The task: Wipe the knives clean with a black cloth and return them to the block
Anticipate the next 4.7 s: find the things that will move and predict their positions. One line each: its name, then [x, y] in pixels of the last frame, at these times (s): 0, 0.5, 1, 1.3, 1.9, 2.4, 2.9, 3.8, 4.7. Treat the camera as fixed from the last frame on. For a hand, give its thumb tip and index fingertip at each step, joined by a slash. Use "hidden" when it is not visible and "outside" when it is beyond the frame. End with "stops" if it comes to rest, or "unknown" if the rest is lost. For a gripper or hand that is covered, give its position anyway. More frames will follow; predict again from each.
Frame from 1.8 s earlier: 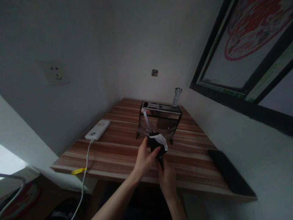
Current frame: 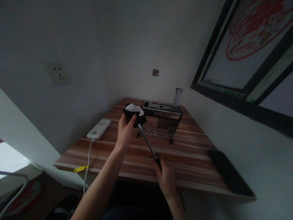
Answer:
black cloth with white label: [135, 114] [151, 133] [159, 145] [154, 132] [138, 111] [141, 117] [155, 143] [146, 130] [137, 109]
honing steel with black handle: [147, 141] [155, 147] [152, 132] [156, 148] [149, 139] [150, 140] [148, 130] [151, 144] [149, 139]
left hand: [136, 115]/[135, 111] [154, 136]/[151, 130] [160, 149]/[156, 142] [157, 135]/[152, 130] [141, 113]/[138, 108] [144, 119]/[141, 114] [158, 147]/[154, 139] [149, 132]/[145, 127] [139, 110]/[138, 106]

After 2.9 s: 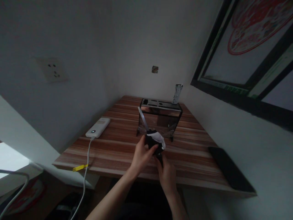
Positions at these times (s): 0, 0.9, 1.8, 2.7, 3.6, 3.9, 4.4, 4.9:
black cloth with white label: [155, 141] [146, 128] [136, 106] [158, 140] [147, 131] [138, 119] [126, 107] [132, 111]
honing steel with black handle: [147, 128] [151, 142] [149, 137] [151, 127] [152, 146] [148, 138] [144, 137] [147, 138]
left hand: [157, 145]/[153, 137] [149, 130]/[145, 124] [138, 108]/[136, 103] [159, 143]/[156, 136] [149, 134]/[145, 127] [141, 121]/[138, 114] [128, 108]/[127, 104] [135, 114]/[133, 110]

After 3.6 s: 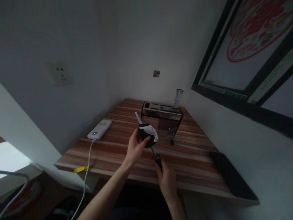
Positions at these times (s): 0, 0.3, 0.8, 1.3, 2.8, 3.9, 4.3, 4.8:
black cloth with white label: [148, 134] [140, 122] [128, 110] [134, 114] [155, 143] [137, 110] [148, 126] [157, 146]
honing steel with black handle: [152, 149] [148, 141] [145, 140] [148, 141] [148, 130] [149, 140] [152, 142] [151, 132]
left hand: [151, 137]/[147, 130] [143, 124]/[139, 117] [131, 112]/[129, 108] [137, 117]/[136, 113] [158, 145]/[154, 138] [139, 112]/[138, 108] [150, 129]/[148, 123] [161, 150]/[156, 141]

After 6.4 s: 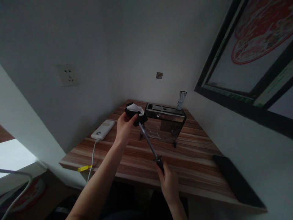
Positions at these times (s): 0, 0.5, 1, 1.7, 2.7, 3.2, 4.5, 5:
black cloth with white label: [136, 113] [135, 114] [156, 139] [158, 148] [132, 114] [134, 114] [143, 128] [153, 141]
honing steel with black handle: [148, 141] [149, 142] [159, 152] [150, 134] [147, 141] [150, 142] [156, 140] [157, 139]
left hand: [138, 115]/[136, 111] [137, 116]/[136, 112] [159, 143]/[156, 136] [161, 152]/[157, 144] [135, 116]/[133, 111] [136, 115]/[135, 110] [143, 129]/[144, 126] [153, 145]/[153, 141]
right hand: [157, 166]/[157, 165] [158, 166]/[157, 164] [161, 163]/[159, 160] [160, 165]/[158, 161] [157, 165]/[157, 162] [159, 164]/[159, 162] [162, 165]/[162, 161] [163, 165]/[161, 161]

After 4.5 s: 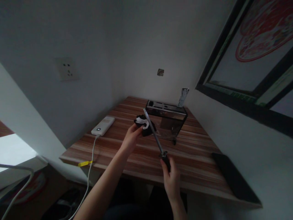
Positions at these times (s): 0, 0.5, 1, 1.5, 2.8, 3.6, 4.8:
black cloth with white label: [144, 125] [154, 138] [163, 145] [161, 145] [144, 117] [141, 112] [159, 135]
honing steel with black handle: [156, 137] [157, 136] [157, 130] [155, 133] [153, 141] [152, 139] [161, 150]
left hand: [144, 126]/[145, 123] [153, 142]/[153, 138] [165, 151]/[163, 142] [163, 151]/[161, 144] [148, 120]/[144, 114] [144, 114]/[143, 111] [162, 139]/[159, 131]
right hand: [162, 162]/[162, 158] [163, 161]/[161, 158] [165, 161]/[161, 156] [162, 161]/[159, 156] [157, 161]/[156, 157] [159, 162]/[159, 157] [161, 160]/[160, 157]

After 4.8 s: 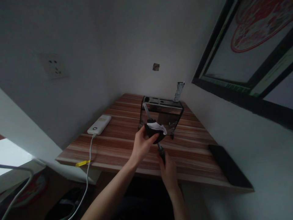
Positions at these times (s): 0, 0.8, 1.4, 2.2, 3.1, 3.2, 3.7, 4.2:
black cloth with white label: [155, 131] [163, 141] [160, 137] [140, 105] [151, 125] [154, 130] [159, 141] [158, 141]
honing steel with black handle: [159, 145] [158, 127] [155, 125] [151, 133] [156, 141] [158, 144] [153, 127] [151, 128]
left hand: [159, 134]/[156, 127] [164, 147]/[162, 138] [162, 141]/[158, 134] [144, 107]/[141, 102] [156, 130]/[152, 122] [158, 134]/[154, 126] [161, 147]/[157, 136] [160, 145]/[157, 137]

